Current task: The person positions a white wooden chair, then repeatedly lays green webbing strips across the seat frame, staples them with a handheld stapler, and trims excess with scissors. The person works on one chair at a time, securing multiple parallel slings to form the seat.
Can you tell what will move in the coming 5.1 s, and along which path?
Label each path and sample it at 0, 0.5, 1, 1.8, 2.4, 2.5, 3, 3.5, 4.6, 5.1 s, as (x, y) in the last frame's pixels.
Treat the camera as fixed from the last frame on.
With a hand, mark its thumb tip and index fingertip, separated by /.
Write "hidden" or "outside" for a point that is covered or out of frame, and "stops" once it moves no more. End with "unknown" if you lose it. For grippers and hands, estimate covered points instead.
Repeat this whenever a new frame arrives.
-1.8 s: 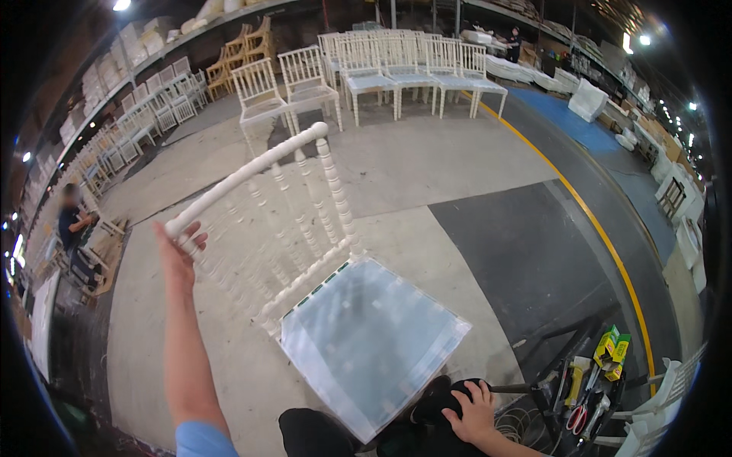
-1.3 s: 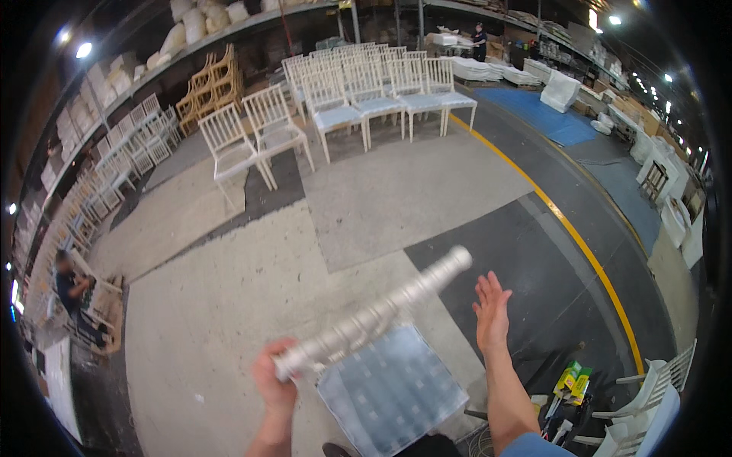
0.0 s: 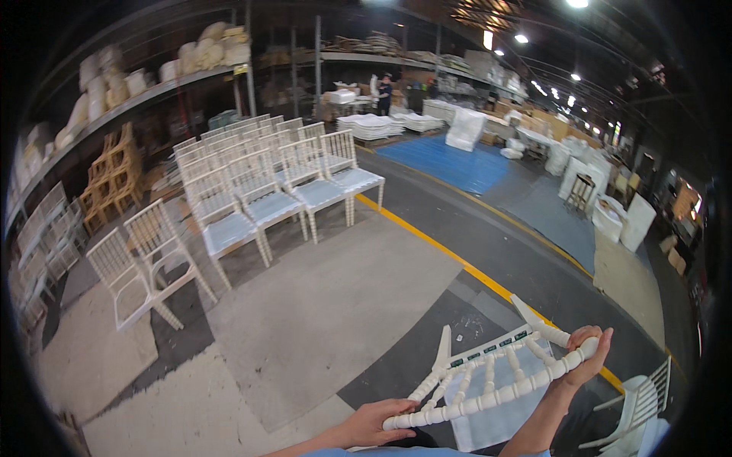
white chair with pale blue seat: (498, 383) (478, 296) (433, 219) (394, 180) (377, 181) (379, 184) (353, 187) hidden hidden hidden
left hand: (412, 432)/(418, 403) (420, 279)/(429, 269) (388, 205)/(403, 195) (368, 165)/(372, 161) (355, 163)/(354, 163) (357, 164)/(357, 164) (337, 160)/(335, 160) (275, 215)/(271, 223) (206, 265)/(213, 275) (190, 270)/(191, 284)
right hand: (611, 332)/(583, 345) (551, 229)/(537, 240) (491, 171)/(479, 178) (413, 138)/(408, 143) (380, 148)/(382, 149) (383, 149)/(384, 150) (367, 136)/(370, 137) (293, 166)/(293, 164) (145, 220)/(142, 215) (139, 215)/(139, 217)

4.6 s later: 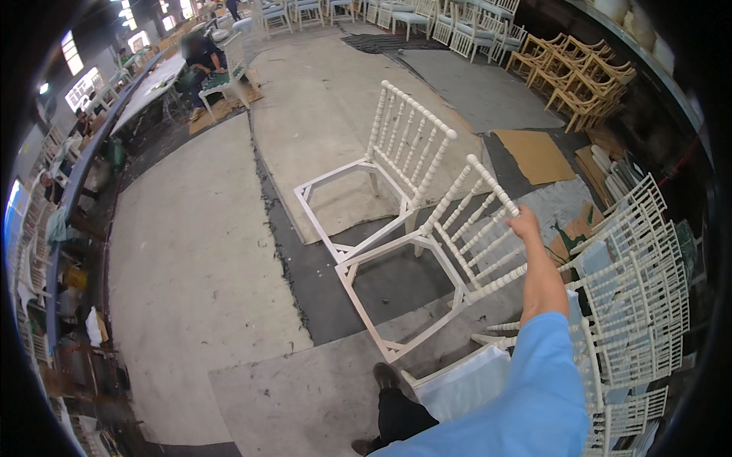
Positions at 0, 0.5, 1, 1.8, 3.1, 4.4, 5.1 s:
white seatless chair frame: (432, 268) (414, 276) (401, 279) (319, 312) (81, 377) (106, 381) (105, 382)
left hand: (290, 455)/(286, 451) (298, 418)/(287, 406) (467, 292)/(479, 294) (241, 365)/(258, 372) (48, 374)/(50, 377) (93, 410)/(93, 412) (63, 347)/(65, 352)
right hand: (502, 221)/(516, 204) (486, 227)/(485, 222) (462, 239)/(464, 237) (450, 315)/(460, 318) (146, 287)/(145, 286) (70, 275)/(70, 274) (66, 340)/(68, 342)

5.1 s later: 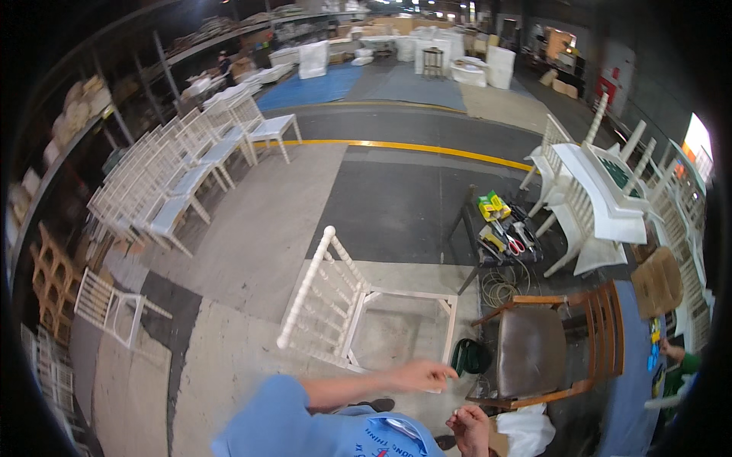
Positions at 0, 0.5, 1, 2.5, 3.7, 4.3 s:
green webbing strip: (469, 356) (469, 356) (469, 356) (462, 358) (462, 353) (463, 340)
left hand: (442, 388)/(453, 379) (479, 391)/(476, 385) (430, 420)/(417, 428) (480, 351)/(474, 351) (471, 343)/(471, 348) (452, 348)/(446, 346)
right hand: (460, 409)/(460, 405) (486, 389)/(474, 392) (474, 366)/(474, 365) (513, 288)/(521, 293) (504, 286)/(506, 288) (466, 333)/(461, 336)

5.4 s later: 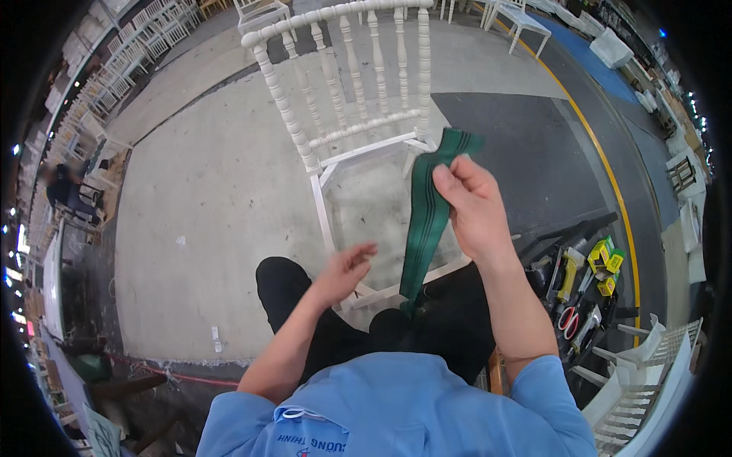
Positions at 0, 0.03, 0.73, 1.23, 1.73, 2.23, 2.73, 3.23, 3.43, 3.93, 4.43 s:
green webbing strip: (428, 211) (426, 210) (357, 265) (369, 257) (354, 257) (362, 250) (367, 224) (365, 222) (363, 224) (356, 231) (364, 227)
left hand: (371, 267)/(378, 244) (371, 258)/(376, 235) (350, 253)/(357, 256) (359, 250)/(363, 251) (341, 238)/(345, 236) (353, 221)/(349, 216) (341, 179)/(330, 168) (341, 176)/(332, 160) (341, 176)/(331, 159) (334, 178)/(327, 157) (340, 179)/(331, 160)
right hand: (438, 170)/(430, 175) (437, 166)/(426, 169) (382, 310)/(379, 308) (364, 231)/(363, 234) (356, 234)/(355, 227) (366, 215)/(364, 211) (346, 158)/(346, 161) (343, 160)/(346, 164) (341, 159)/(346, 163) (551, 246)/(553, 246) (570, 264)/(575, 251)

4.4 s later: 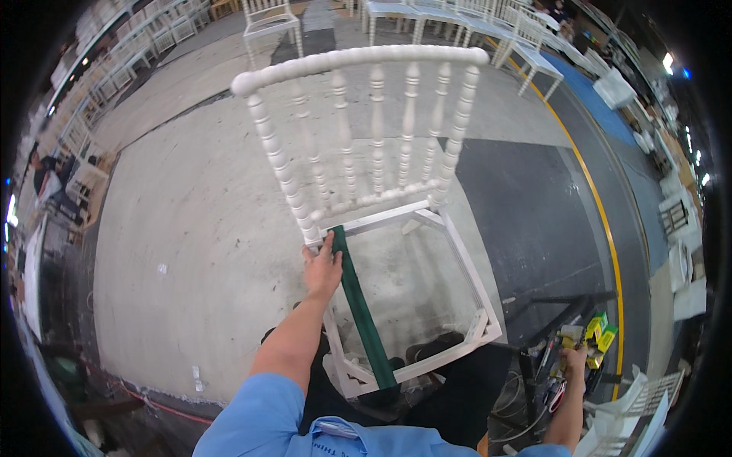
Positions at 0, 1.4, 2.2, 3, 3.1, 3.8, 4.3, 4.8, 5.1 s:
green webbing strip: (361, 311) (364, 308) (364, 308) (364, 305) (367, 306) (360, 304) (358, 318) (359, 301) (364, 291)
yellow pneumatic stapler: (567, 347) (361, 245) (354, 246) (360, 245) (363, 243) (617, 336) (567, 352) (561, 362) (561, 362)
left hand: (339, 254)/(330, 231) (342, 263)/(337, 234) (340, 256)/(339, 241) (339, 257)/(340, 245) (340, 258)/(341, 245) (352, 278)/(344, 254) (377, 361)/(390, 367) (378, 356)/(390, 358) (380, 339)/(393, 340)
right hand: (563, 349)/(570, 335) (346, 234)/(351, 237) (339, 239)/(345, 241) (344, 235)/(350, 240) (347, 235)/(353, 239) (617, 314)/(614, 319) (565, 339)/(564, 345) (554, 340)/(555, 333) (421, 336)/(418, 337)

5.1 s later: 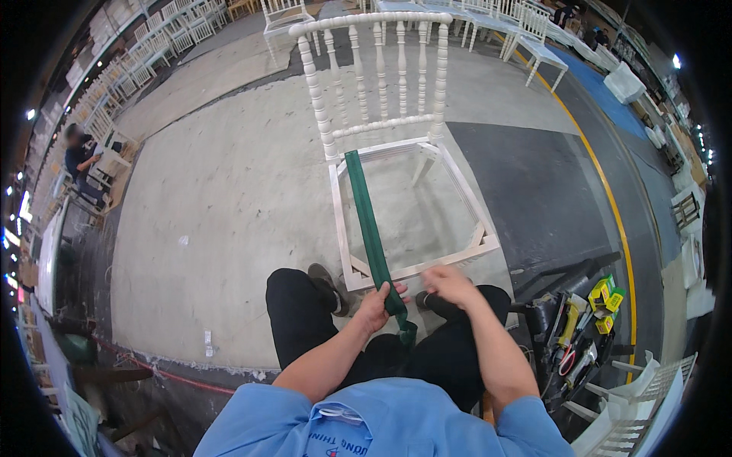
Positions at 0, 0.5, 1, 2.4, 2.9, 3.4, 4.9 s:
green webbing strip: (372, 234) (370, 231) (364, 218) (352, 252) (352, 246) (351, 227) (394, 222)
yellow pneumatic stapler: (570, 319) (570, 319) (570, 319) (570, 319) (570, 319) (570, 319) (435, 275)
left hand: (385, 281)/(399, 284) (380, 311)/(376, 315) (384, 289)/(388, 261) (358, 269)/(362, 274) (369, 279)/(368, 281) (371, 264)/(367, 264) (405, 278)/(402, 273)
right hand: (424, 275)/(422, 278) (375, 296)/(377, 307) (376, 295)/(384, 293) (372, 302)/(372, 307) (370, 249)/(364, 256) (400, 298)/(397, 298) (419, 277)/(428, 282)

